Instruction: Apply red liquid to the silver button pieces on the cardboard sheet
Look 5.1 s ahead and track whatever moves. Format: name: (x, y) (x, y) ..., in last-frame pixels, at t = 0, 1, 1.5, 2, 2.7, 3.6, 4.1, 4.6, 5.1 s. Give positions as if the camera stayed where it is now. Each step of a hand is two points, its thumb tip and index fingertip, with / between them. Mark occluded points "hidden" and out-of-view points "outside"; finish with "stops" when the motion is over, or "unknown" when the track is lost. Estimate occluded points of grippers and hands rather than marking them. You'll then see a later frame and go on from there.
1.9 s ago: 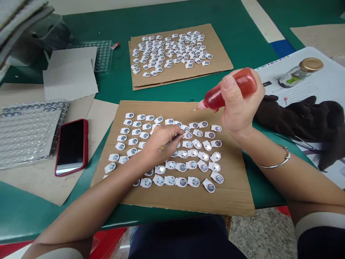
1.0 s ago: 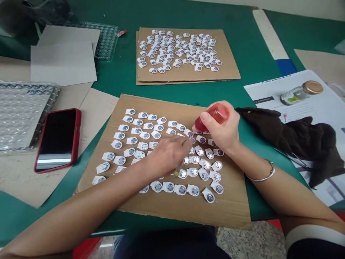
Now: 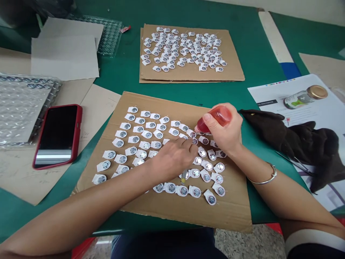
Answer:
red squeeze bottle: (215, 118) (217, 117) (217, 120) (218, 122) hidden (225, 132) (223, 135) stops
metal tweezers with yellow mark: (187, 168) (185, 169) (184, 166) (180, 158) (180, 151) (181, 151) (180, 151) (179, 148) (176, 140)
left hand: (185, 149)/(190, 152) (184, 149)/(189, 153) (183, 150)/(188, 152) (181, 149)/(189, 149) (184, 146)/(189, 148) (185, 145)/(191, 147) (184, 145)/(189, 148) (186, 143)/(189, 147) (187, 140)/(191, 141)

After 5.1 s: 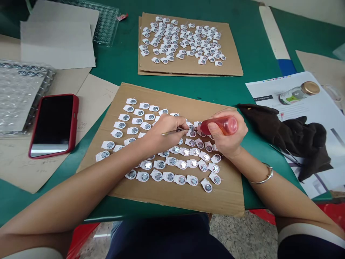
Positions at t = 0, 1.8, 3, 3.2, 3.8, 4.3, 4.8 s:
red squeeze bottle: (219, 126) (250, 94) (210, 115) (205, 117) (203, 117) stops
metal tweezers with yellow mark: (175, 132) (161, 130) (171, 157) (173, 164) (175, 167) stops
left hand: (185, 131)/(189, 132) (182, 129)/(182, 129) (173, 145)/(178, 147) stops
right hand: (206, 125)/(216, 119) (259, 76)/(252, 88) (199, 112)/(206, 109) (194, 117)/(202, 111) (191, 116)/(200, 112) (192, 115)/(200, 112) (191, 118)/(200, 114)

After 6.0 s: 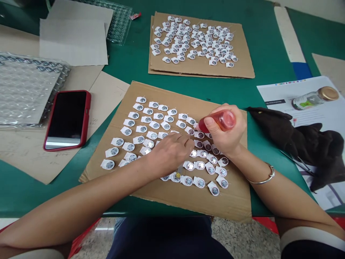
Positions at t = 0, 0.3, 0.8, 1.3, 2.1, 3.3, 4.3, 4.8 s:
red squeeze bottle: (217, 121) (217, 123) (218, 124) (220, 126) (223, 130) (220, 133) (220, 132) (218, 133)
metal tweezers with yellow mark: (181, 165) (182, 165) (181, 162) (175, 147) (177, 149) (175, 145) (174, 140) (173, 138)
left hand: (182, 145)/(187, 149) (182, 146)/(186, 150) (180, 146)/(186, 148) (182, 141)/(186, 143) (181, 143)/(188, 144) (183, 141)/(186, 142) (184, 138)/(188, 138) (184, 136)/(188, 137)

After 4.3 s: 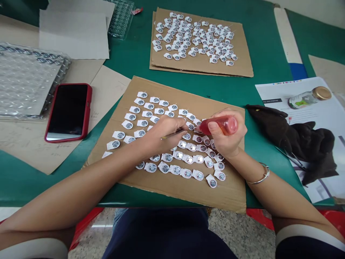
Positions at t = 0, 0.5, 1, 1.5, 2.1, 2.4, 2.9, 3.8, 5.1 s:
red squeeze bottle: (218, 125) (216, 126) (228, 118) (254, 111) (232, 122) (232, 122) (225, 124) (211, 128) (211, 127)
metal tweezers with yellow mark: (174, 134) (173, 132) (173, 130) (162, 131) (169, 151) (171, 151) (173, 159) (182, 181) (182, 180)
left hand: (183, 132)/(188, 132) (184, 131)/(188, 131) (185, 131)/(187, 132) (185, 129)/(186, 127) (181, 146)/(184, 146) (180, 146)/(183, 147) (178, 149)/(181, 152) (184, 153)/(185, 155) (184, 152)/(185, 156)
right hand: (207, 125)/(217, 117) (204, 125)/(215, 118) (227, 113)/(229, 110) (269, 99)/(255, 103) (232, 117)/(234, 112) (233, 117)/(234, 112) unknown

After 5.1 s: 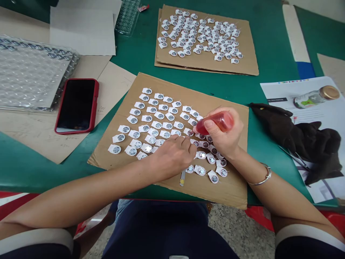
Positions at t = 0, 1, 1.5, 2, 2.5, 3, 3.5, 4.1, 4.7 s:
red squeeze bottle: (215, 122) (216, 121) (218, 123) (218, 123) (227, 127) (222, 127) stops
metal tweezers with yellow mark: (184, 173) (183, 173) (181, 170) (182, 171) (176, 160) (176, 153) (175, 152) (174, 149) (172, 143)
left hand: (187, 147)/(187, 151) (186, 146)/(187, 149) (185, 146)/(186, 149) (187, 146)/(186, 151) (182, 144)/(183, 148) (179, 143)/(181, 146) (181, 143)/(182, 147) (183, 142)/(184, 145) (183, 140)/(185, 142)
right hand: (203, 122)/(211, 116) (204, 120)/(213, 114) (203, 123)/(214, 116) (203, 123)/(213, 117) (212, 126)/(223, 120) (209, 127)/(220, 119) (205, 130)/(217, 121) (206, 131)/(217, 122) (208, 128)/(217, 122)

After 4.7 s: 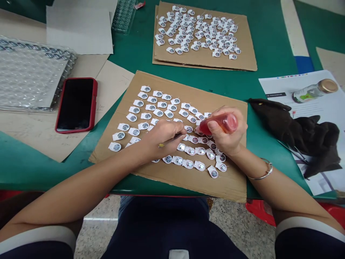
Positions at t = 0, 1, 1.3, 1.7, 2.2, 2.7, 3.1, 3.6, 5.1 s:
red squeeze bottle: (218, 124) (215, 126) (213, 127) (252, 104) (252, 96) (250, 103) (234, 115) (215, 121) (206, 127)
metal tweezers with yellow mark: (171, 140) (169, 134) (169, 133) (167, 134) (151, 118) (162, 152) (168, 160) (170, 170) (173, 183)
left hand: (182, 136)/(185, 138) (183, 133)/(185, 133) (183, 133)/(185, 133) (183, 132)/(185, 131) (177, 113)/(176, 105) (181, 144)/(187, 141) (177, 148)/(183, 148) (179, 149)/(176, 155) (182, 153)/(180, 157)
right hand: (206, 124)/(215, 117) (204, 127)/(212, 118) (201, 129)/(210, 119) (270, 92)/(250, 97) (272, 84)/(245, 94) (245, 98)/(241, 98) (234, 109)/(226, 108) (205, 120)/(207, 115) (193, 128)/(198, 122)

